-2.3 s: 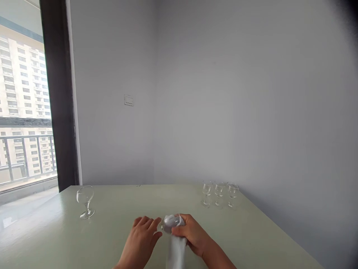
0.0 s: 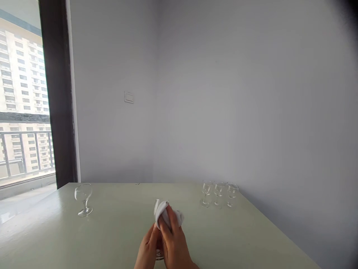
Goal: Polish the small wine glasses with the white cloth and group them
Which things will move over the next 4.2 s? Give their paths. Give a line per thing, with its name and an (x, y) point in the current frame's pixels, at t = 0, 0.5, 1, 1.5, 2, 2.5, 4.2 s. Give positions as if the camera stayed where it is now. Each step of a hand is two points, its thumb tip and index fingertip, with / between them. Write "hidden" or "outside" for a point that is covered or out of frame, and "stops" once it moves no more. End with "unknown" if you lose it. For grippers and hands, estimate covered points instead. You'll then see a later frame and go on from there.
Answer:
small clear wine glass: (161, 230) (150, 212) (141, 217) (146, 216) (142, 220) (132, 210) (213, 201)
white cloth: (166, 214) (167, 242) (156, 244) (162, 240) (161, 250) (146, 257) hidden
left hand: (159, 224)/(165, 236) (153, 217)/(158, 218) (151, 216)/(153, 220) (155, 220)/(154, 227) (160, 222)/(158, 230) (149, 217)/(146, 219) unknown
right hand: (163, 233)/(159, 213) (166, 226)/(158, 224) (160, 237)/(156, 241) (158, 239)/(156, 240) (169, 219)/(155, 228) (154, 245)/(153, 241) (214, 212)/(213, 211)

